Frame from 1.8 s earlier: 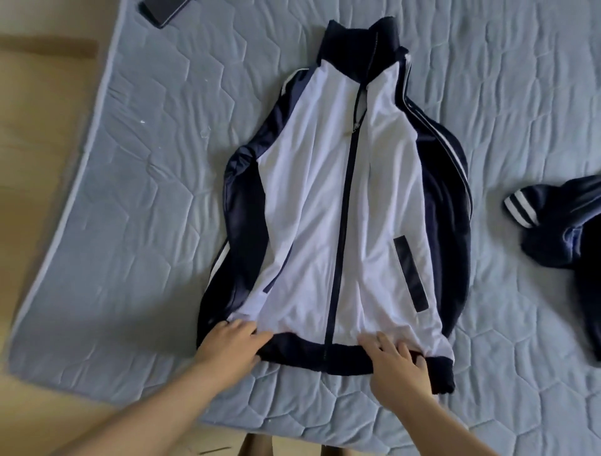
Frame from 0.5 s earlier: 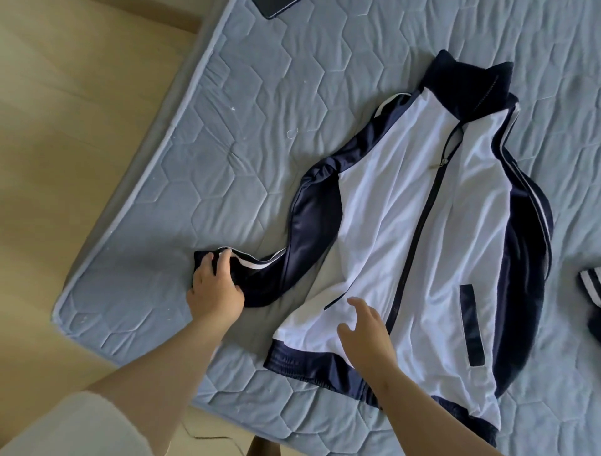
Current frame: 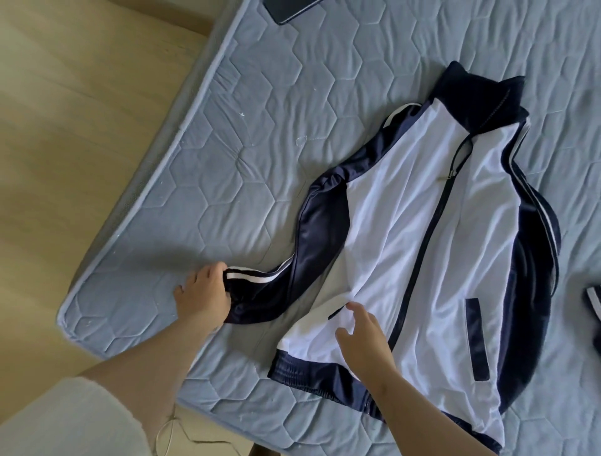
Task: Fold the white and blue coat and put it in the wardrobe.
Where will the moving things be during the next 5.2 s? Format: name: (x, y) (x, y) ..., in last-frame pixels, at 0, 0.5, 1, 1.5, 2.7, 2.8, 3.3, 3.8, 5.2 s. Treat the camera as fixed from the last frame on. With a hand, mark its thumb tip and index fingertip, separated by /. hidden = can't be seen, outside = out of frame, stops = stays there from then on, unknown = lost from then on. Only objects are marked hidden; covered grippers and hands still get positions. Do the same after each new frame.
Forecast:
white and navy zip-up coat: (423, 249) (421, 257) (430, 258) (455, 252) (432, 250) (426, 253) (422, 245) (408, 238) (487, 243)
left hand: (224, 286)/(223, 265) (178, 252)/(179, 259) (46, 113)/(17, 101) outside (336, 195)/(331, 183) (335, 190)/(324, 189) (345, 148)/(333, 138) (311, 138)/(312, 145) (465, 189)/(467, 181)
right hand: (343, 325)/(346, 297) (335, 328)/(335, 302) (307, 280)/(307, 253) (340, 261)/(347, 231) (423, 259)/(422, 238) (396, 245)/(395, 227) (337, 221)/(338, 220) (404, 213)/(396, 226) (564, 226)/(577, 201)

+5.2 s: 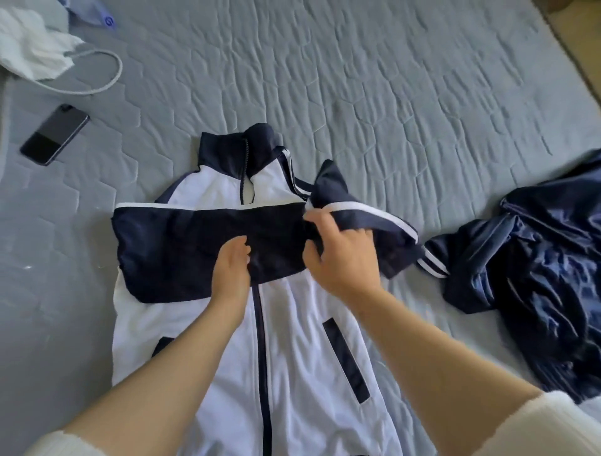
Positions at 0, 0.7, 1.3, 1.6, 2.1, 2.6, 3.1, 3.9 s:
white and navy zip-up coat: (258, 291) (250, 297) (242, 294) (235, 293) (238, 304) (228, 295) (245, 302) (260, 290)
left hand: (241, 243)/(246, 232) (309, 261)/(300, 232) (144, 221)/(140, 218) (144, 209)/(144, 189) (157, 257)/(168, 221) (129, 219)/(139, 219) (159, 295)/(169, 268) (228, 256)/(217, 233)
right hand: (313, 241)/(308, 217) (287, 344)/(285, 343) (273, 314)/(268, 279) (248, 281)/(252, 261) (266, 274)/(260, 251) (293, 230)/(288, 217) (315, 288)/(311, 264) (369, 246)/(390, 241)

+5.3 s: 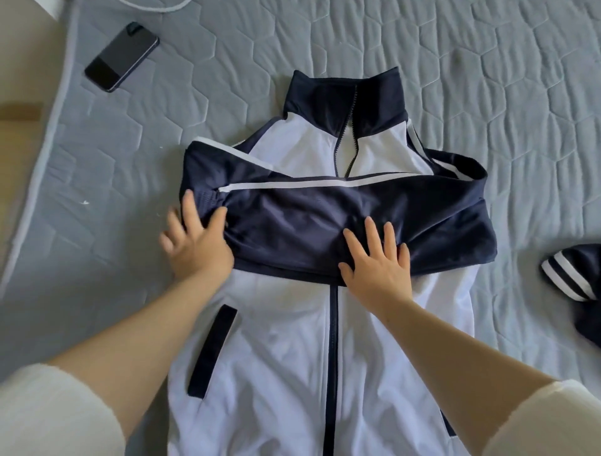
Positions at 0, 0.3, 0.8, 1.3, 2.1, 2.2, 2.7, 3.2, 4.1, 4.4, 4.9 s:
white and navy zip-up coat: (331, 282) (327, 282) (325, 284) (324, 297) (321, 391) (323, 452) outside (328, 330) (324, 310) (326, 302) (356, 370)
left hand: (210, 235)/(216, 208) (278, 279)/(289, 248) outside/(289, 438) outside outside outside outside (155, 290)/(200, 196) (160, 365)/(150, 355) (200, 349)/(161, 333) (224, 421)/(196, 412)
right hand: (341, 258)/(347, 224) (333, 285)/(331, 250) outside/(342, 428) outside/(342, 444) outside outside outside (510, 302)/(502, 208) (371, 431)/(375, 431) (322, 397)/(327, 418) outside

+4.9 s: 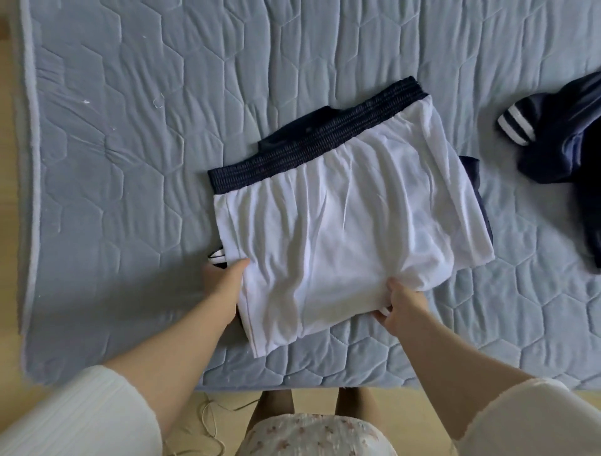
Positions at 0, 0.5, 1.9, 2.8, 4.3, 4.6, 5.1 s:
white and navy zip-up coat: (347, 221) (391, 260) (455, 136) (360, 253) (349, 259) (349, 268) (233, 278)
left hand: (249, 261)/(226, 263) (347, 212)/(324, 189) (354, 112)/(344, 78) (293, 243)/(278, 235) (277, 249)/(239, 259) (290, 261)/(280, 272) (76, 281)/(102, 290)
right hand: (385, 277)/(394, 276) (446, 307)/(445, 305) outside/(597, 186) (440, 254)/(448, 250) (402, 250)/(433, 257) (400, 262)/(407, 266) (340, 250)/(345, 242)

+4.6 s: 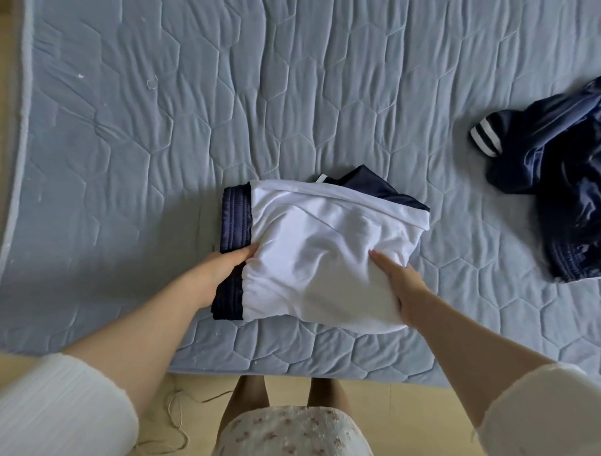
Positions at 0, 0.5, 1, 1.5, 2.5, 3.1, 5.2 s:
white and navy zip-up coat: (319, 254) (200, 223) hidden hidden hidden hidden hidden
left hand: (262, 243)/(254, 254) (33, 215)/(61, 234) unknown
right hand: (367, 250)/(376, 256) (282, 203)/(298, 207) unknown

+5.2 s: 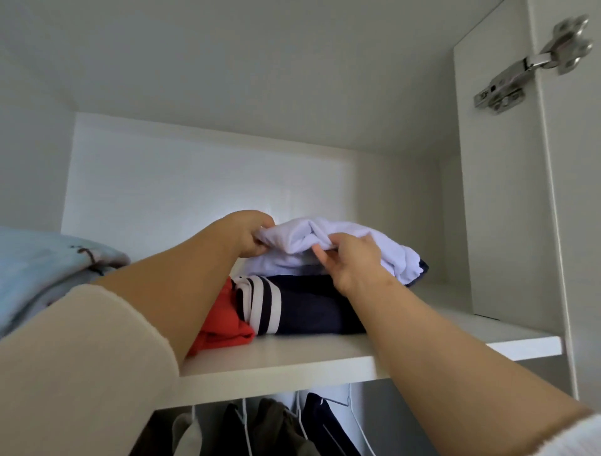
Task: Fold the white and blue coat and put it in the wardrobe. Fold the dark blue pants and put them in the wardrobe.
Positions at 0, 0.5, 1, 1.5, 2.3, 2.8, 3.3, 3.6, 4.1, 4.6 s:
white and navy zip-up coat: (324, 246) (326, 263) (340, 273) (342, 281) (287, 317) hidden hidden hidden hidden hidden
right hand: (324, 239)/(330, 227) (357, 233)/(355, 259) (392, 262)/(402, 222) (373, 306)/(366, 310) unknown

